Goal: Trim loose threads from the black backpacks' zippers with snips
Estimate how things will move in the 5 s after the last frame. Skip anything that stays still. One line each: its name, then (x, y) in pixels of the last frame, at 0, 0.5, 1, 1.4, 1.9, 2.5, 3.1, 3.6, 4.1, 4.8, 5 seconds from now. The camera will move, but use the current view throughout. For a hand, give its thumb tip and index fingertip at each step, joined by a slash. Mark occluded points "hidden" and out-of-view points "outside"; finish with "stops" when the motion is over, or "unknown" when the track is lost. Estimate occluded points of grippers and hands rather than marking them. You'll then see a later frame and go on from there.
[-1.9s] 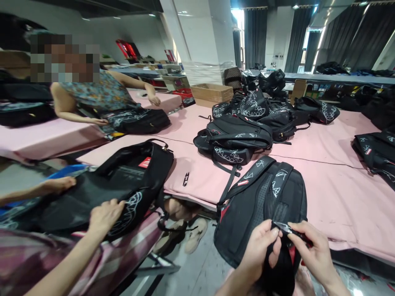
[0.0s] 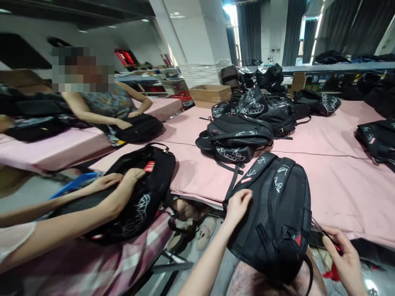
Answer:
black backpack with white doodles: (270, 215) (269, 217) (277, 224) (284, 224) (283, 221) (276, 219) (273, 217) (275, 219) (276, 219) (273, 221) (272, 222)
thread snips: (325, 234) (321, 228) (296, 217) (319, 222) (305, 222) (285, 194) (286, 182) (284, 189) (298, 188) (298, 207) (304, 218)
left hand: (252, 196)/(254, 194) (264, 201)/(264, 197) (284, 232)/(284, 222) (291, 237)/(291, 227) (293, 235)/(294, 229) (281, 217)/(281, 210) (269, 187)/(271, 188) (265, 185)/(266, 189) (281, 209)/(282, 197) (275, 235)/(277, 221) (281, 241)/(283, 225)
right hand: (323, 239)/(321, 230) (318, 233)/(319, 223) (304, 223)/(297, 213) (317, 224)/(313, 216) (311, 226)/(306, 223) (285, 196)/(283, 197) (284, 184)/(284, 182) (285, 191)/(285, 194) (299, 188)/(297, 189) (301, 208)/(298, 206) (305, 220)/(302, 216)

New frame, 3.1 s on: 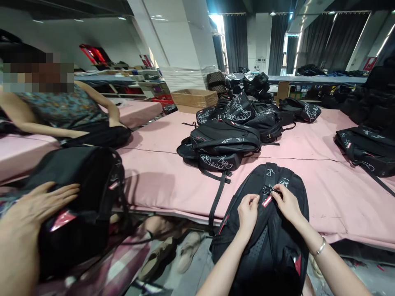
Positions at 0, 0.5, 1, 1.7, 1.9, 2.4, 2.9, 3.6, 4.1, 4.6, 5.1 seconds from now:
black backpack with white doodles: (262, 230) (264, 232) (266, 232) (262, 236) (261, 237) (268, 234) (268, 234) (270, 235) stops
thread snips: (275, 191) (273, 198) (286, 197) (287, 217) (293, 229) (306, 248) (306, 248) (307, 247) (310, 248) (312, 247) (311, 229)
left hand: (257, 198)/(259, 199) (254, 195)/(255, 200) (270, 221)/(271, 207) (264, 252)/(267, 235) (271, 258)/(272, 239) (282, 257)/(280, 241) (285, 257)/(283, 241) (287, 259)/(285, 243) (288, 264)/(285, 246) (288, 269)/(287, 253) (290, 278)/(289, 263)
right hand: (273, 193)/(273, 191) (274, 200)/(273, 204) (287, 196)/(285, 198) (290, 219)/(287, 217) (294, 232)/(292, 226) (300, 247)/(302, 251) (302, 247)/(302, 250) (304, 248)/(303, 248) (303, 248)/(304, 249) (304, 247)/(305, 248) (311, 238)/(308, 232)

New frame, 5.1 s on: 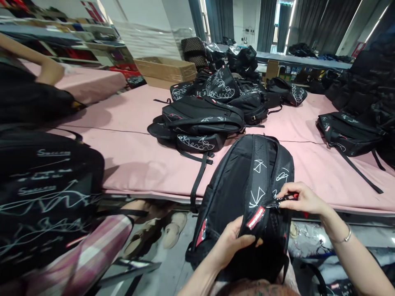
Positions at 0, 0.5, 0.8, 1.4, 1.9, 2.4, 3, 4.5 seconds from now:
black backpack with white doodles: (244, 207) (245, 209) (250, 209) (250, 211) (248, 212) (250, 214) stops
thread snips: (281, 199) (279, 195) (283, 192) (282, 197) (281, 198) (283, 200) (279, 202) (274, 204)
left hand: (258, 239)/(259, 228) (257, 242)/(260, 229) (260, 242)/(263, 226) (259, 242)/(265, 227) (261, 242)/(266, 226) (263, 242)/(269, 224) (264, 241)/(269, 224) (262, 238)/(266, 209)
right hand: (280, 206)/(279, 201) (278, 204)/(273, 200) (281, 203)/(279, 197) (280, 209)/(278, 201) (280, 210)/(278, 202) (282, 212)/(280, 204) (277, 214)/(275, 206) (271, 215)/(271, 207)

